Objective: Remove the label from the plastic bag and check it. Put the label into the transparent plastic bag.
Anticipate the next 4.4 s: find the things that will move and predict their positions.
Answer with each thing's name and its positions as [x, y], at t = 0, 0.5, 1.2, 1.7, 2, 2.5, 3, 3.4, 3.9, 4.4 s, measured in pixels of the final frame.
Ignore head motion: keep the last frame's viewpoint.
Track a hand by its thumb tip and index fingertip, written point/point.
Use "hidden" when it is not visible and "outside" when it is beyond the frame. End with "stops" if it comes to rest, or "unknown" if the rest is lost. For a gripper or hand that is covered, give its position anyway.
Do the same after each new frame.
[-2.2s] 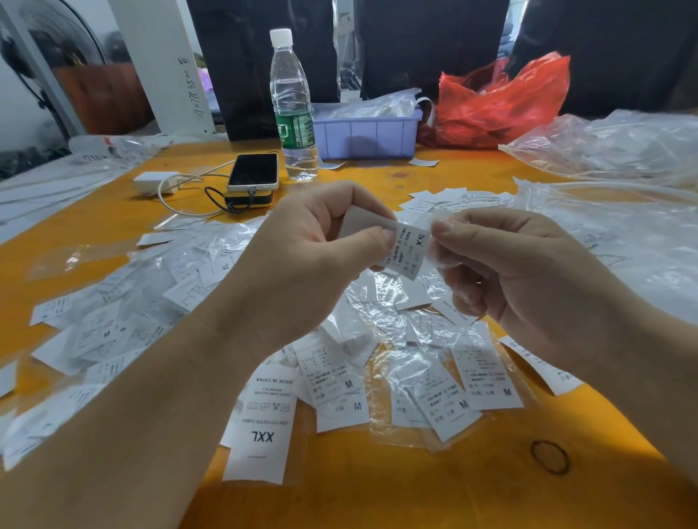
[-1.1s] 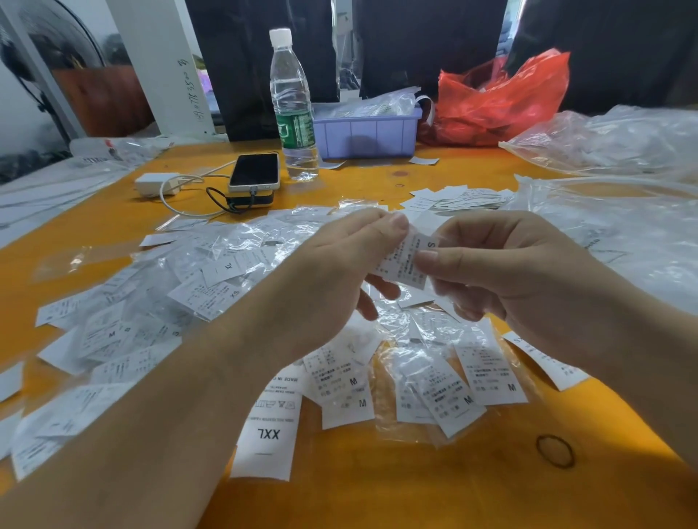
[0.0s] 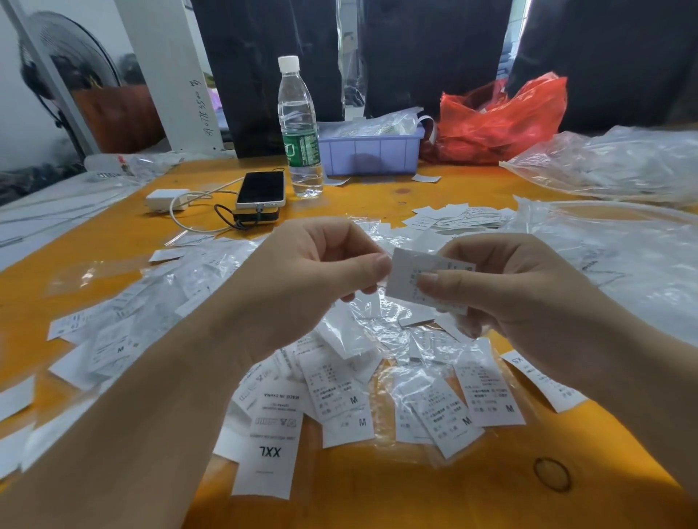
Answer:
white XS size label: [428, 280] [437, 294] [205, 320] stops
small transparent plastic bag: [420, 280] [431, 294] [209, 321] stops
white M size label: hidden hidden hidden hidden [449, 304] [439, 284] [448, 287] [437, 302] [436, 297] [571, 309]
left hand: [394, 265]/[391, 275] [424, 271]/[411, 268] [409, 319]/[398, 294] [388, 303]/[379, 280] [359, 293]/[366, 272] [406, 287]/[402, 277] [425, 299]/[420, 286] [422, 290]/[423, 301] [436, 293]/[442, 297] [548, 291]/[566, 319]
right hand: [420, 288]/[425, 302] [416, 290]/[411, 305] [446, 309]/[438, 293] [444, 305]/[442, 286] [461, 294]/[443, 276] [455, 269]/[444, 262] [428, 282]/[424, 268] [425, 285]/[412, 270] [462, 295]/[445, 288] [691, 323]/[652, 327]

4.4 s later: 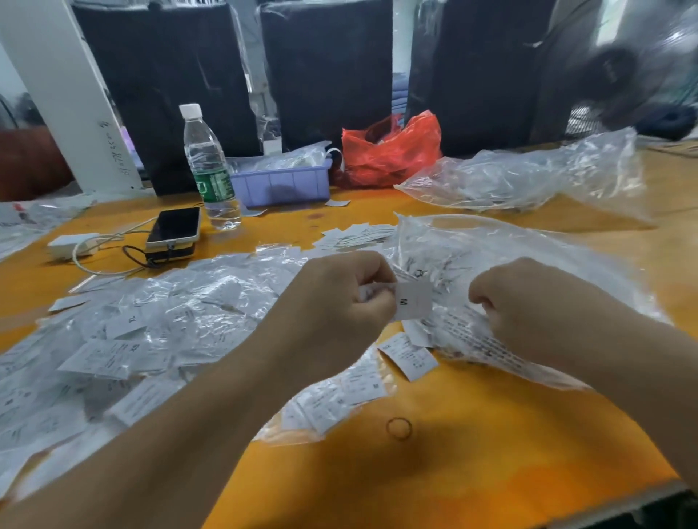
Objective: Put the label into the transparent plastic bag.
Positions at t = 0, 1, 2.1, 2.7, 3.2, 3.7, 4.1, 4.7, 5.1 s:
white M size label: [399, 300] [271, 275] [288, 255] [327, 247] [319, 265] [318, 310] [333, 254] [324, 272] [327, 276]
small transparent plastic bag: hidden [300, 279] [313, 276] [316, 289] [306, 283] [289, 288] [282, 287] [280, 276] [280, 273]
left hand: [385, 288]/[395, 308] [267, 244]/[293, 271] [311, 285]/[311, 289] [301, 274]/[297, 287] [295, 276]/[295, 277] [303, 271]/[306, 286] [287, 268]/[288, 280] [294, 273]/[288, 280] [298, 276]/[290, 279]
right hand: [499, 299]/[482, 306] [283, 257]/[281, 237] [312, 266]/[304, 271] [335, 245]/[331, 253] [322, 248]/[311, 270] [288, 286]/[296, 299] [320, 261]/[321, 232] [315, 273]/[294, 279] [312, 275]/[301, 289]

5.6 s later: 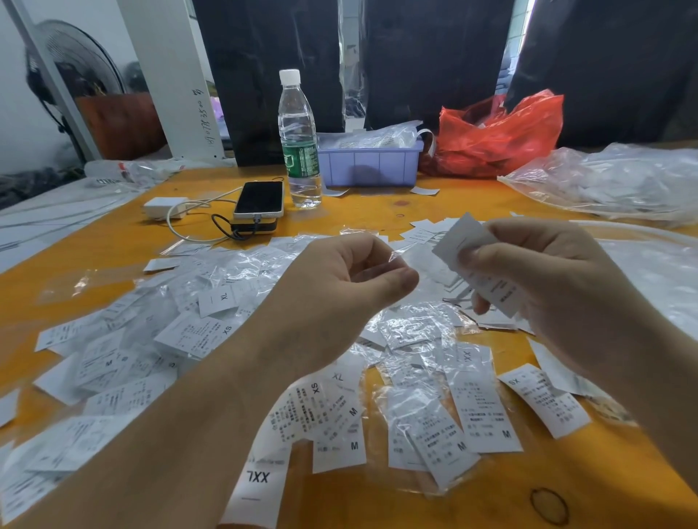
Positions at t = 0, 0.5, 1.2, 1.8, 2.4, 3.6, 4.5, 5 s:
white M size label: [480, 263] [469, 272] [465, 276] [449, 303] [431, 290] [458, 240] [449, 247] [448, 256]
small transparent plastic bag: [397, 273] [400, 273] [404, 275] [405, 277] [403, 275] [387, 245] [388, 254] [387, 247]
left hand: [422, 276]/[414, 281] [425, 275]/[418, 281] [423, 271]/[423, 282] [428, 275]/[431, 286] [408, 258]/[416, 276] [402, 244]/[401, 261] [409, 256]/[409, 265] [404, 243]/[404, 262]
right hand: [464, 258]/[442, 270] [445, 262]/[438, 280] [449, 270]/[436, 291] [433, 301]/[443, 327] [432, 294]/[422, 306] [456, 255]/[452, 260] [446, 265]/[446, 269] [444, 272]/[449, 282]

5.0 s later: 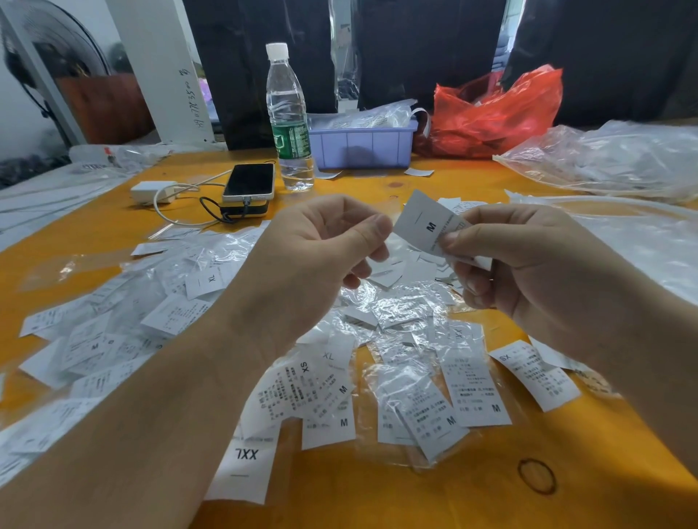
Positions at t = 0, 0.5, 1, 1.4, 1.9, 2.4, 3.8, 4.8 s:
white M size label: [438, 230] [440, 234] [446, 238] [442, 258] [442, 242] [447, 240] [430, 274] [423, 272]
small transparent plastic bag: [375, 222] [375, 223] [364, 223] [368, 230] [367, 227] [372, 230] [389, 247] [399, 255]
left hand: [392, 217]/[393, 237] [397, 222]/[391, 235] [400, 222]/[381, 240] [405, 230]/[386, 244] [404, 229]/[387, 243] [411, 234]/[392, 247] [419, 251]/[409, 262] [420, 259]/[410, 260]
right hand: [435, 248]/[439, 257] [432, 250]/[439, 260] [443, 260]/[468, 263] [442, 278]/[457, 283] [441, 258]/[438, 257] [438, 255]/[444, 261] [413, 258]/[404, 281] [415, 266]/[407, 288]

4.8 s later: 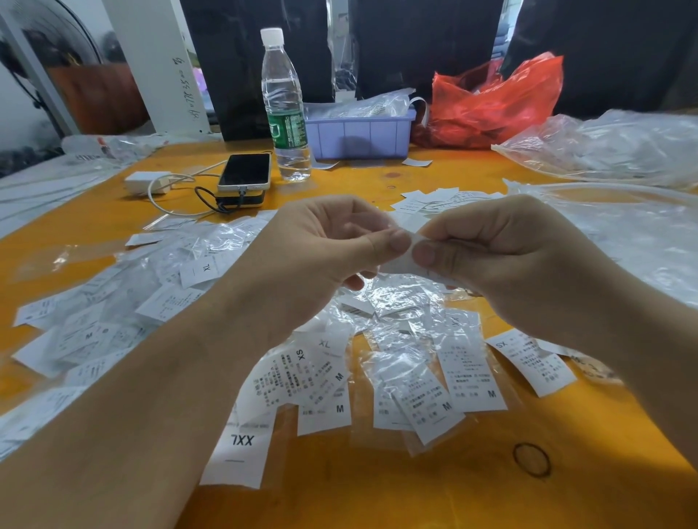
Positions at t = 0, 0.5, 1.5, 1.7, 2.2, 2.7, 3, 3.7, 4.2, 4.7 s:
white M size label: [419, 257] [419, 269] [413, 242] [409, 237] [398, 232] [380, 238] [376, 241] [356, 253] hidden hidden
small transparent plastic bag: [395, 240] [395, 247] [400, 244] [404, 238] [401, 233] [393, 240] [392, 242] [363, 253] hidden hidden
left hand: [416, 243]/[406, 245] [424, 265]/[417, 243] [410, 266]/[406, 228] [410, 249]/[399, 221] [391, 233]/[391, 226] [407, 252]/[398, 231] [404, 255]/[397, 231] [372, 252]/[379, 239] [340, 248]/[349, 220] [366, 270]/[380, 250]
right hand: [411, 251]/[404, 274] [406, 258]/[417, 286] [409, 251]/[410, 272] [416, 245]/[416, 258] [416, 237]/[418, 245] [427, 229]/[423, 227] [430, 235]/[423, 231] [412, 260]/[407, 268] [439, 279]/[431, 231] [469, 267]/[443, 244]

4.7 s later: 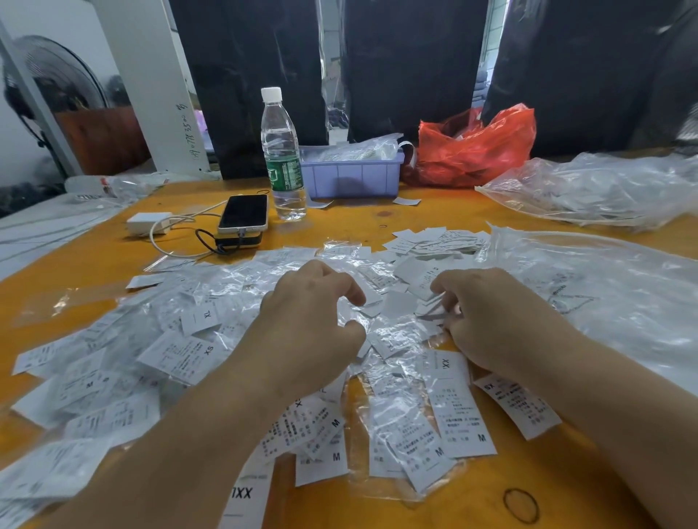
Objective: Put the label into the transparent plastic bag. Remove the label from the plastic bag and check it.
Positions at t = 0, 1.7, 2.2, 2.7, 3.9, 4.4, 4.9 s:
white XL size label: hidden [426, 311] [429, 346] [483, 387] [373, 329] [363, 308] [360, 299]
small transparent plastic bag: hidden hidden hidden hidden [425, 283] [403, 278] [419, 258]
left hand: [360, 315]/[372, 296] [416, 289]/[411, 299] [429, 323]/[443, 329] [496, 350]/[505, 356] [390, 271]/[403, 315] [392, 268]/[391, 282] [387, 291]/[395, 269]
right hand: [457, 309]/[431, 286] [419, 275]/[413, 250] [556, 316]/[523, 308] [614, 372]/[622, 378] [426, 249]/[406, 250] [411, 286]/[403, 252] [416, 288]/[422, 282]

